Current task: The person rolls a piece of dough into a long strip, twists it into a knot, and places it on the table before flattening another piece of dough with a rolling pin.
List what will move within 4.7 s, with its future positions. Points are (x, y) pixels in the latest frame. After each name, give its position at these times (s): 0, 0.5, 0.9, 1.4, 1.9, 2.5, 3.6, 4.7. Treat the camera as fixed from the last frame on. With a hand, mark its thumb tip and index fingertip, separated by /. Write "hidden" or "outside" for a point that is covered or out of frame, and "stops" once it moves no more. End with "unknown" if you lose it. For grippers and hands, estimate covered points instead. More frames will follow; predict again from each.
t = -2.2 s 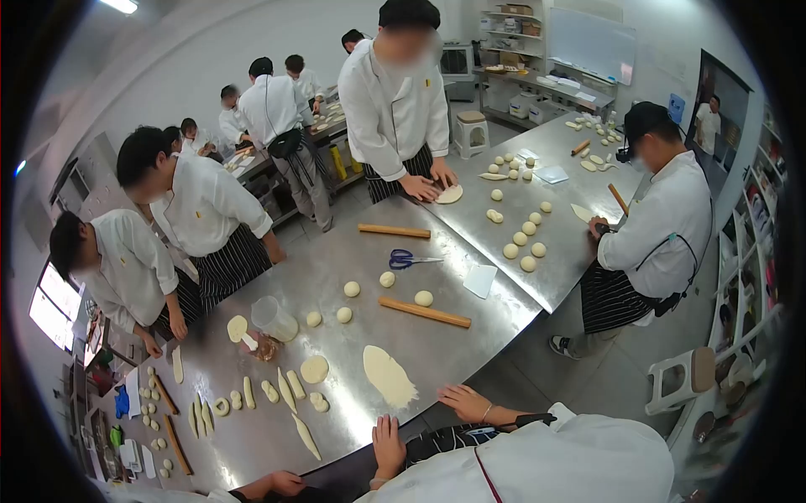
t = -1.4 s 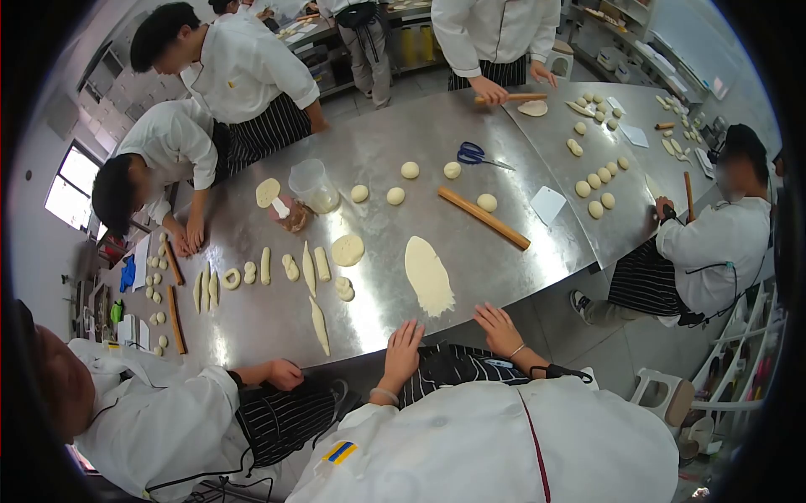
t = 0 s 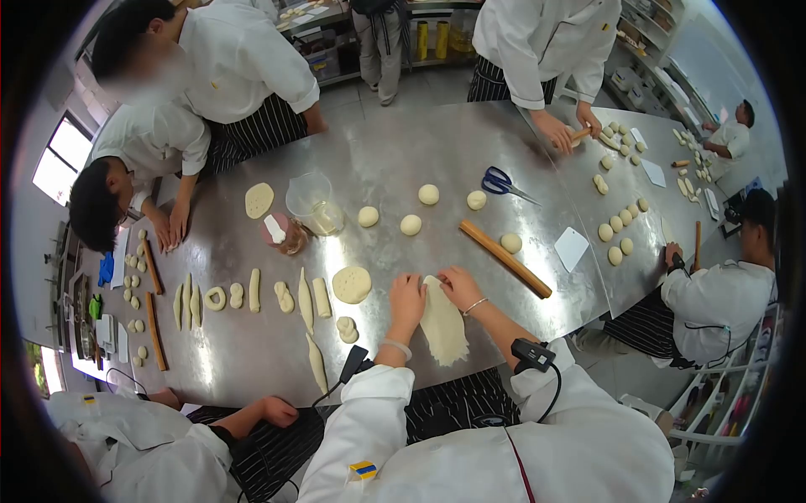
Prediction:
piece of pale dough: (442, 322) (442, 324) (443, 327) (444, 328) (445, 330) (446, 338) (452, 348) (453, 363)
left hand: (423, 286)/(420, 276) (423, 288)/(423, 280) (426, 301)/(429, 291) (427, 294)/(425, 282) (431, 305)/(427, 284) (437, 328)/(431, 300) (447, 357)/(440, 328) (449, 379)/(446, 356)
right hand: (442, 285)/(440, 277) (434, 282)/(431, 278) (444, 294)/(440, 291) (436, 290)/(435, 283) (442, 300)/(437, 283) (449, 330)/(443, 300) (458, 361)/(454, 328) (463, 381)/(463, 354)

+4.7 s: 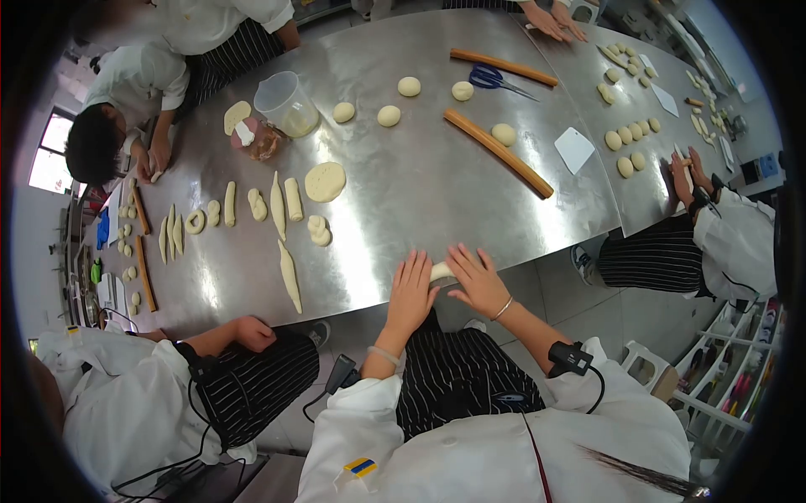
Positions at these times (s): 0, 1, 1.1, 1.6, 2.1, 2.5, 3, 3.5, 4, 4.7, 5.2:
piece of pale dough: (441, 270) (417, 217) (413, 221) (415, 214) (423, 209) (431, 242) (425, 225) (421, 209) (422, 214) (430, 226) (432, 247)
left hand: (435, 287)/(430, 258) (402, 213)/(392, 188) (423, 224)/(405, 195) (415, 217)/(398, 186) (407, 191)/(392, 164) (431, 258)/(420, 226) (412, 205)/(394, 180) (419, 175)/(407, 156) (408, 197)/(388, 173) (389, 207)/(370, 179) (429, 250)/(416, 224)
right hand: (450, 291)/(450, 257) (427, 209)/(425, 188) (410, 230)/(408, 204) (423, 212)/(427, 180) (436, 185)/(442, 160) (436, 256)/(446, 226) (437, 209)/(453, 182) (422, 175)/(426, 158) (432, 184)/(447, 156) (471, 182)/(484, 162) (435, 249)/(441, 222)

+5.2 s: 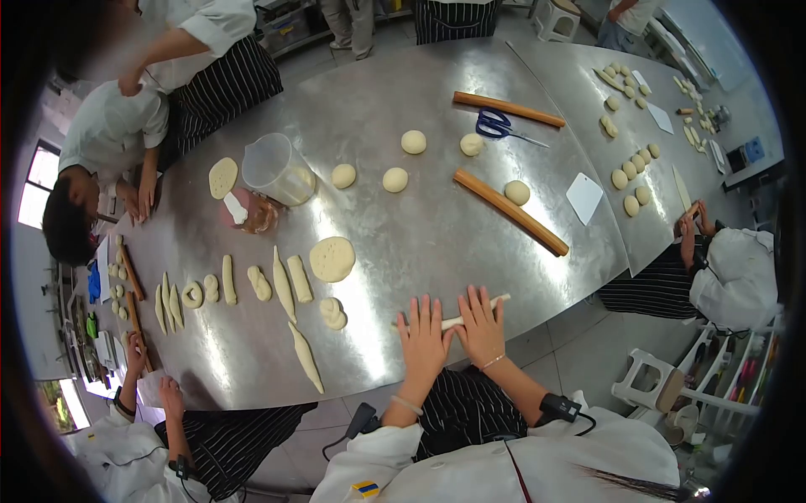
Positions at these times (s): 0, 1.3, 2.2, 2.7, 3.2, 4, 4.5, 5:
piece of pale dough: (452, 322) (450, 292) (440, 294) (441, 294) (441, 294) (446, 294) (446, 294) (467, 318)
left hand: (449, 326)/(435, 300) (426, 327)/(418, 295) (399, 327)/(381, 301) (387, 388)/(374, 369) (378, 373)/(373, 365) (417, 311)/(418, 297) (420, 318)/(419, 308) (423, 286)/(415, 243)
right hand: (455, 323)/(459, 296) (479, 301)/(487, 274) (483, 293)/(485, 252) (530, 294)/(532, 275) (524, 293)/(527, 280) (475, 289)/(474, 282) (480, 281)/(475, 271) (455, 301)/(471, 253)

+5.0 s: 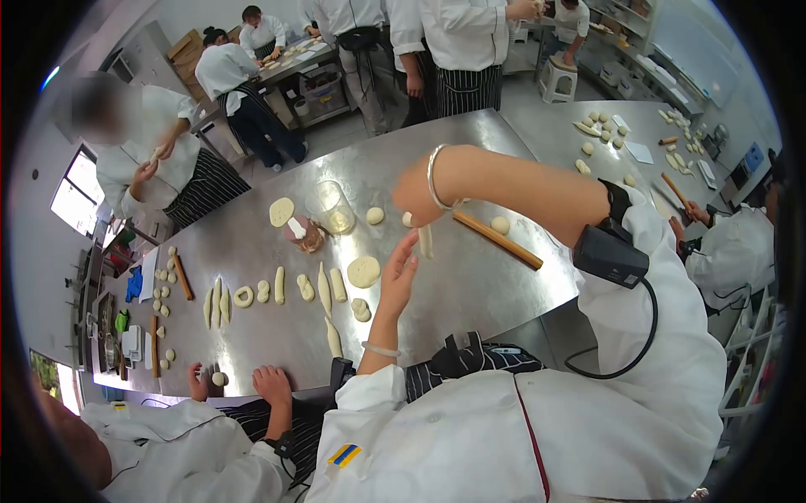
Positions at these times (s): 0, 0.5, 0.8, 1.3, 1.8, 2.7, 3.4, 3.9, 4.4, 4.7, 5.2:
piece of pale dough: (426, 236) (423, 211) (421, 199) (417, 166) (418, 147) (418, 129) (425, 133) (427, 132) (425, 132) (424, 130) (423, 139)
left hand: (418, 258)/(414, 236) (435, 234)/(435, 208) (427, 223)/(430, 196) (420, 183)/(428, 174) (420, 169)/(430, 162) (435, 172)/(435, 157) (429, 170)/(433, 157) (433, 172)/(442, 166) (437, 181)/(443, 167) (439, 186)/(446, 167) (441, 188)/(446, 164)
right hand: (418, 225)/(428, 212) (405, 180)/(423, 171) (409, 160)/(429, 146) (401, 119)/(413, 102) (404, 98)/(417, 84) (397, 82)/(407, 67) (394, 74)/(417, 61) (398, 75)/(415, 60) (394, 76)/(409, 61) (389, 69)/(403, 56) (399, 79)/(404, 77)

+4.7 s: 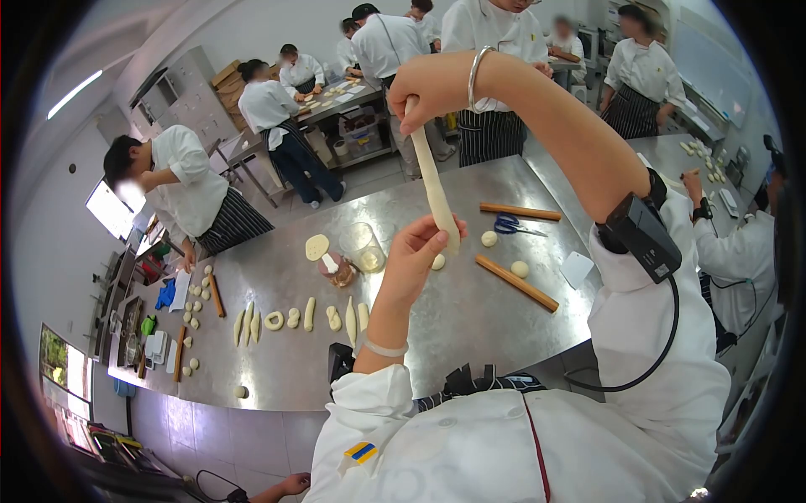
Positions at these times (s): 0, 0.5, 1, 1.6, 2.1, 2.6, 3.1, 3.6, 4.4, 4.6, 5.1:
piece of pale dough: (433, 185) (431, 193) (421, 191) (402, 183) (403, 189) (404, 189) (415, 192) (435, 193) (447, 191) (451, 203) (454, 212)
left hand: (446, 232)/(454, 216) (444, 234)/(451, 214) (426, 222)/(435, 198) (396, 184)/(400, 167) (397, 187)/(401, 171) (403, 190)/(404, 174) (412, 193)/(420, 180) (428, 202)/(437, 178) (428, 200)/(456, 186) (447, 219)/(452, 208) (456, 217)/(450, 195)
right hand: (405, 134)/(417, 121) (413, 143)/(419, 139) (418, 145)/(418, 149) (423, 199)/(411, 207) (412, 230)/(420, 216) (419, 242)/(419, 222) (424, 229)/(423, 218) (456, 189)/(464, 181) (449, 203)/(452, 186) (456, 205)/(452, 198) (462, 198)/(449, 200)

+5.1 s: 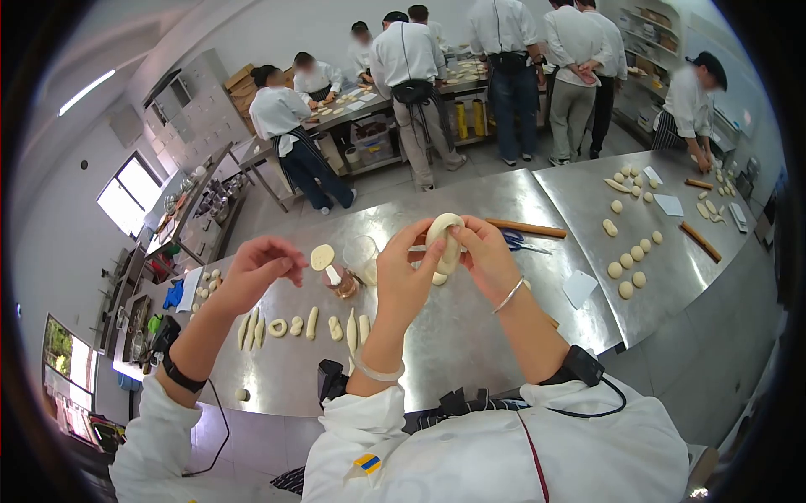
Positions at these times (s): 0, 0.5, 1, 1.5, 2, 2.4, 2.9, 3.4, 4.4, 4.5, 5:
piece of pale dough: (445, 240) (441, 242) (437, 241) (440, 235) (424, 240) (406, 270) (422, 346) (411, 346) stops
left hand: (445, 247)/(440, 224) (427, 204)/(437, 185) (429, 236)/(429, 223) (431, 245)/(428, 229) (432, 254)/(415, 231) (409, 269)/(404, 256) (425, 346)/(422, 339) (412, 369)/(408, 361) (443, 390)/(434, 379) (472, 387)/(458, 373) (505, 388)/(487, 371)
right hand: (454, 226)/(441, 226) (461, 232)/(431, 224) (453, 241)/(429, 229) (437, 240)/(440, 228) (427, 248)/(432, 227) (417, 268)/(424, 248) (419, 340)/(423, 331) (411, 336)/(413, 335) (478, 370)/(474, 363) (500, 379)/(493, 364) (526, 387)/(508, 369)

